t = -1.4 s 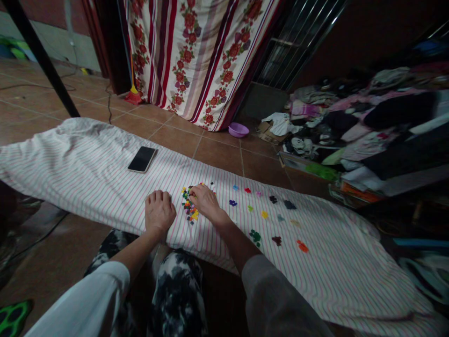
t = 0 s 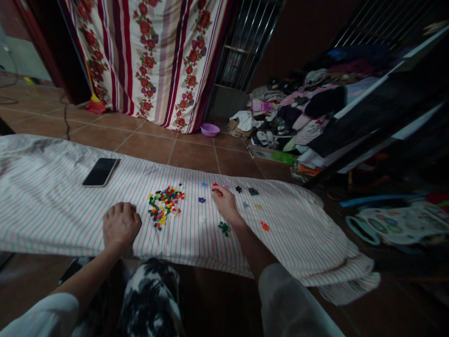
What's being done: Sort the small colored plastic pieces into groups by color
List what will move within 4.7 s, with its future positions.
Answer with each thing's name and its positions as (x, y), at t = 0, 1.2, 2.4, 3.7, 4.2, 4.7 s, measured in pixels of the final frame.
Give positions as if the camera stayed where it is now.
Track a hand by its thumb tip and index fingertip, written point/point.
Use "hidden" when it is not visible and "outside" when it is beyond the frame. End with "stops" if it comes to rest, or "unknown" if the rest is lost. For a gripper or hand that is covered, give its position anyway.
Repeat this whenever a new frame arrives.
small dark plastic piece: (213, 189) (241, 191) (240, 190) hidden hidden hidden
right hand: (213, 193)/(210, 190) (242, 194)/(241, 189) (241, 193)/(238, 188) (163, 199)/(159, 200) (162, 198)/(160, 199) (167, 201)/(163, 200)

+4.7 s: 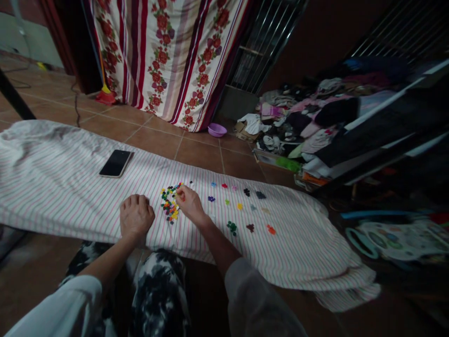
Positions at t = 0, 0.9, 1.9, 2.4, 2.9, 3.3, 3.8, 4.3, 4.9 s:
small lime green plastic piece: (176, 195) (229, 199) (226, 200) (226, 199) hidden hidden hidden hidden hidden
right hand: (179, 197)/(176, 195) (234, 200)/(228, 199) (228, 206)/(223, 198) (227, 203)/(223, 199) (219, 194)/(217, 191) (178, 192)/(174, 191) (172, 192)/(167, 190) stops

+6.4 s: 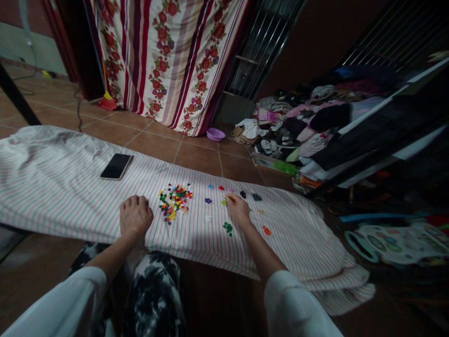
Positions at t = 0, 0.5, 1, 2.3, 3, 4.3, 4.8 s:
right hand: (228, 200)/(225, 197) (225, 200)/(220, 198) (227, 202)/(220, 198) (227, 205)/(219, 200) (203, 198)/(197, 198) (166, 197)/(164, 196) (165, 197)/(162, 196)

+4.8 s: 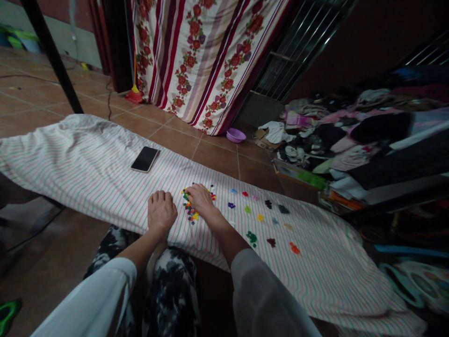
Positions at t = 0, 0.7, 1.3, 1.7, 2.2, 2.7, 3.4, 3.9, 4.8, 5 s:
small lime green plastic piece: hidden (190, 192) (200, 198) (222, 199) (252, 206) (248, 206) stops
right hand: (188, 196)/(185, 194) (192, 195)/(190, 196) (202, 202)/(201, 201) (225, 204)/(221, 201) (256, 209)/(250, 206) (255, 210)/(246, 206) (246, 212)/(243, 205) stops

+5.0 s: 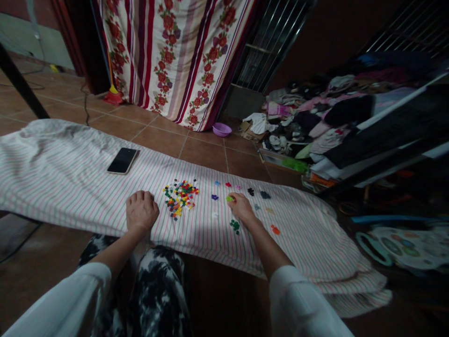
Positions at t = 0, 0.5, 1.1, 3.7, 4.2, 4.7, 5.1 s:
left hand: (152, 202)/(150, 199) (152, 203)/(151, 200) (158, 222)/(154, 206) unknown
right hand: (231, 203)/(228, 198) (235, 204)/(230, 197) (191, 225)/(182, 222) (176, 205)/(172, 200) stops

